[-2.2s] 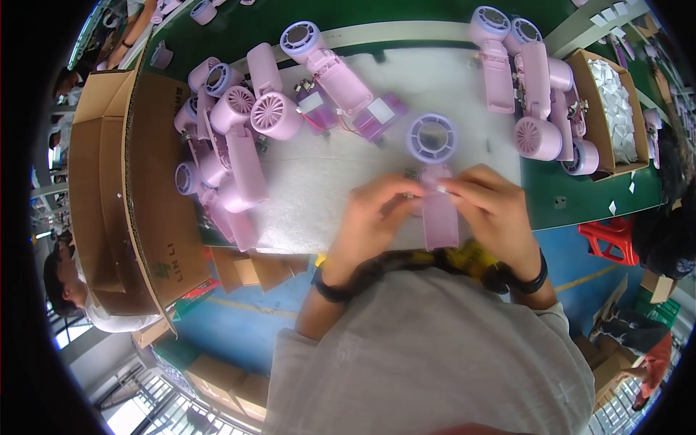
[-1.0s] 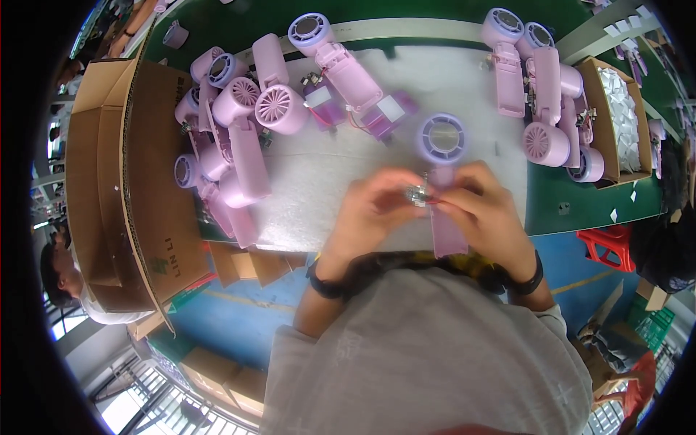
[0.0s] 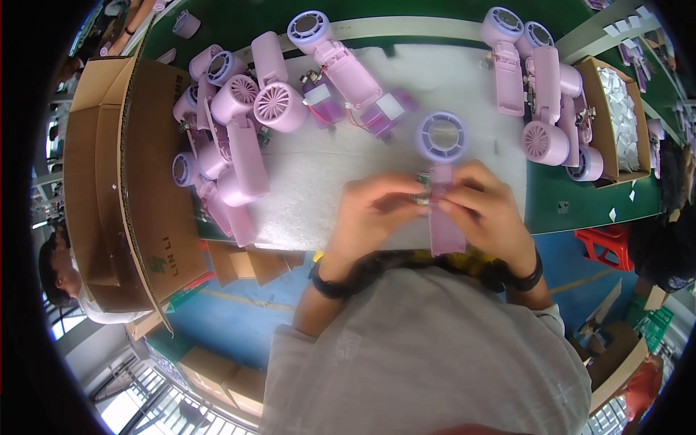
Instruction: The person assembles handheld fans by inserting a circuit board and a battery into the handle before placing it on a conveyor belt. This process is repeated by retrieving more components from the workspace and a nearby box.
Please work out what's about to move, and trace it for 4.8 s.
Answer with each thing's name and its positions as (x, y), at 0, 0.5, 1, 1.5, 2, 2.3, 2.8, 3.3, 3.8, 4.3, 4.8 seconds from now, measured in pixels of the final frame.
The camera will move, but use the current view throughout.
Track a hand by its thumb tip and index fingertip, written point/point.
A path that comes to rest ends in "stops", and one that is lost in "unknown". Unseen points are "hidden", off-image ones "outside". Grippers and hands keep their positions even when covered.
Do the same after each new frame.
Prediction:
purple battery pack with wires: hidden hidden (467, 199) (467, 207) (473, 203) (475, 202) (480, 198) (483, 205) (481, 200) (482, 199) (481, 186)
small circuit board: (422, 197) (423, 198) (432, 195) (441, 195) (451, 188) (448, 184) (449, 180) (453, 188) (451, 185) (449, 183) (450, 176)
left hand: (419, 212)/(418, 189) (418, 211)/(420, 191) (419, 210)/(437, 180) (423, 207)/(433, 181) (429, 200)/(437, 182) (427, 198)/(438, 180) (442, 197)/(445, 170) (440, 197)/(447, 169) (440, 198)/(449, 166) (437, 198)/(450, 164) (429, 192)/(456, 175)
right hand: (442, 206)/(445, 199) (445, 207)/(450, 202) (446, 196)/(448, 175) (449, 202)/(442, 173) (454, 198)/(446, 172) (452, 194)/(443, 170) (451, 189)/(452, 169) (459, 194)/(464, 182) (454, 188)/(458, 176) (456, 187)/(461, 177) (459, 192)/(462, 171)

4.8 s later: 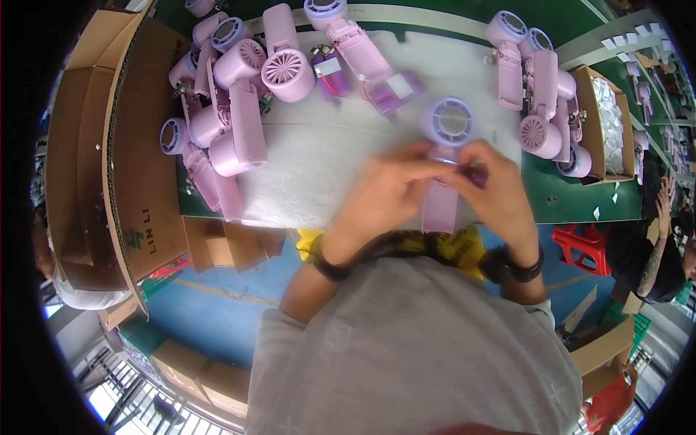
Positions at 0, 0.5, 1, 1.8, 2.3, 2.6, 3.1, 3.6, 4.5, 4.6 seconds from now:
pink handheld fan body: (444, 165) (435, 161) (430, 160) (430, 160) (434, 158) (436, 161) (438, 158) (445, 158) outside outside
purple battery pack with wires: (474, 175) (466, 219) (472, 206) (434, 209) (436, 206) (436, 205) (436, 200) (444, 204) outside outside
left hand: (423, 177)/(453, 160) (417, 179)/(445, 158) (422, 185)/(440, 157) (420, 178)/(440, 155) (420, 182)/(444, 159) (428, 199)/(446, 160) (430, 209)/(444, 159) (439, 209)/(452, 162) (434, 155)/(423, 119) (436, 155)/(427, 117)
right hand: (452, 179)/(456, 159) (477, 254)/(454, 178) (500, 241)/(459, 178) (443, 238)/(440, 198) (448, 234)/(443, 204) (444, 231)/(446, 196) (439, 204)/(447, 176) (441, 211)/(448, 185) outside outside

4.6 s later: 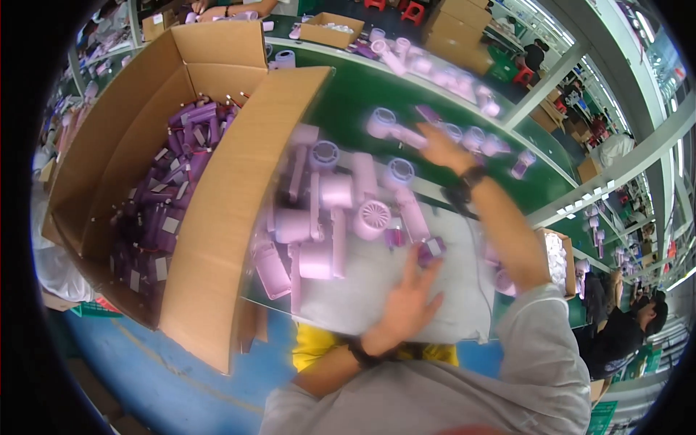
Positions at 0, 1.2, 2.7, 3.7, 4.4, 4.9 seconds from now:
pink handheld fan body: (396, 129) (449, 244) (469, 228) (452, 250) stops
purple battery pack with wires: (431, 250) (454, 259) (455, 286) (465, 266) (446, 266) (448, 270)
small circuit board: hidden hidden (476, 283) (418, 257) hidden hidden
left hand: (434, 289)/(434, 261) (457, 237)/(466, 228) (432, 272)/(448, 260) (420, 269)/(428, 259) (428, 259)/(425, 263) (433, 266)/(434, 266)
right hand: (422, 148)/(421, 134) (431, 261)/(439, 246) (443, 279)/(452, 269) (443, 261)/(455, 254) (435, 276)/(443, 270) (435, 280)/(443, 270)

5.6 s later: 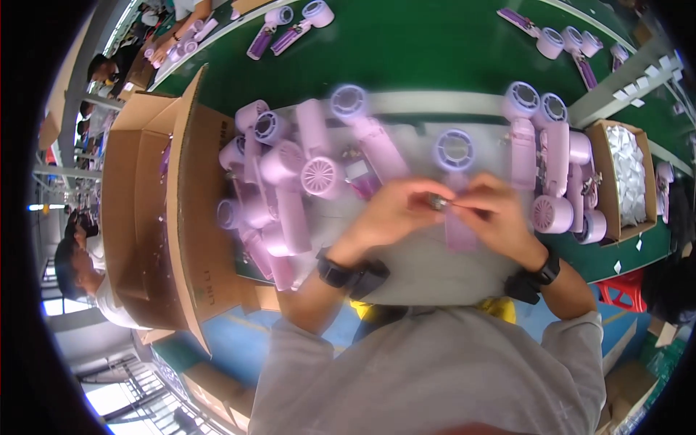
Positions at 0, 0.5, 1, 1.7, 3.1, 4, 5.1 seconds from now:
small circuit board: (437, 202) (439, 197) (436, 197) (443, 196) (452, 190) (451, 195) (457, 197)
left hand: (442, 213)/(451, 198) (436, 210)/(443, 187) (434, 212)/(436, 189) (431, 207)/(447, 182) (432, 206)/(446, 187) (438, 211)/(446, 183) (437, 198)/(457, 191)
right hand: (457, 211)/(453, 200) (454, 214)/(452, 205) (454, 210)/(452, 200) (452, 211)/(451, 195) (451, 205)/(451, 184) (457, 202)/(459, 192) (457, 200)/(469, 193)

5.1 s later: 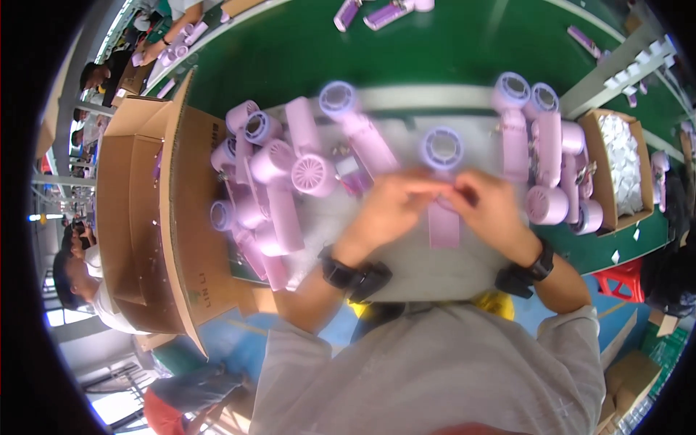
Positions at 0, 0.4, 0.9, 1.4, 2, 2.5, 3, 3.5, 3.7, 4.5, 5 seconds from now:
pink handheld fan body: (443, 185) (422, 220) (424, 217) (424, 216) (427, 213) (422, 215) (418, 214) (415, 217) (421, 218) (413, 223) (402, 222)
purple battery pack with wires: (465, 196) (469, 212) (478, 204) (479, 203) (473, 204) (479, 203) (476, 207) (476, 238) (484, 233) (453, 231) (447, 228)
left hand: (427, 194)/(447, 186) (438, 202)/(457, 186) (446, 201)/(462, 182) (448, 198)/(466, 180) (441, 200)/(460, 182) (432, 197)/(451, 180) (437, 197)/(455, 177) (449, 202)/(462, 182) (453, 201)/(465, 181) (454, 197)/(467, 182) (449, 197)/(467, 182)
right hand: (448, 195)/(459, 188) (480, 210)/(481, 198) (494, 215)/(496, 209) (494, 211)/(497, 205) (489, 211)/(492, 206) (555, 177)/(558, 170) (482, 219)/(477, 185) (488, 257)/(469, 207) (492, 266)/(476, 199) (466, 251)/(464, 206) (466, 245)/(468, 218)

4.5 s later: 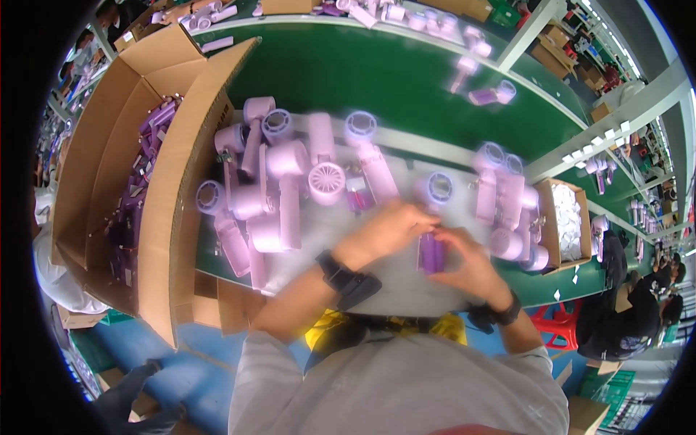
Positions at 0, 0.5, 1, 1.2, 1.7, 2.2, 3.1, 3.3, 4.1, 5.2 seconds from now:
pink handheld fan body: (435, 220) (438, 212) (447, 204) (452, 210) (442, 212) (426, 208) (455, 72) stops
pink handheld fan body: (371, 159) (371, 159) (371, 159) (371, 159) (371, 159) (371, 159) (422, 179) (421, 199) (419, 200) (416, 216)
purple battery pack with wires: (432, 252) (432, 246) (431, 241) (430, 244) (432, 247) (424, 243) (465, 85) stops
purple battery pack with wires: (358, 192) (358, 192) (358, 192) (358, 192) (358, 192) (358, 192) (358, 192) (358, 192) (469, 216) hidden
left hand: (429, 228)/(441, 217) (426, 226)/(443, 215) (424, 244)/(438, 214) (418, 243)/(430, 212) (423, 243)/(434, 213) (432, 232)/(437, 209) (431, 199)/(414, 205) (426, 189)/(410, 202) (404, 180)/(402, 176) (396, 236)/(407, 219)
right hand: (432, 277)/(436, 236) (433, 272)/(439, 247) (422, 268)/(438, 245) (414, 266)/(428, 245) (425, 235)/(431, 226) (434, 261)/(436, 223) (430, 213)/(425, 200) (425, 223)/(421, 213) (482, 184)/(476, 177) (412, 227)/(412, 210)

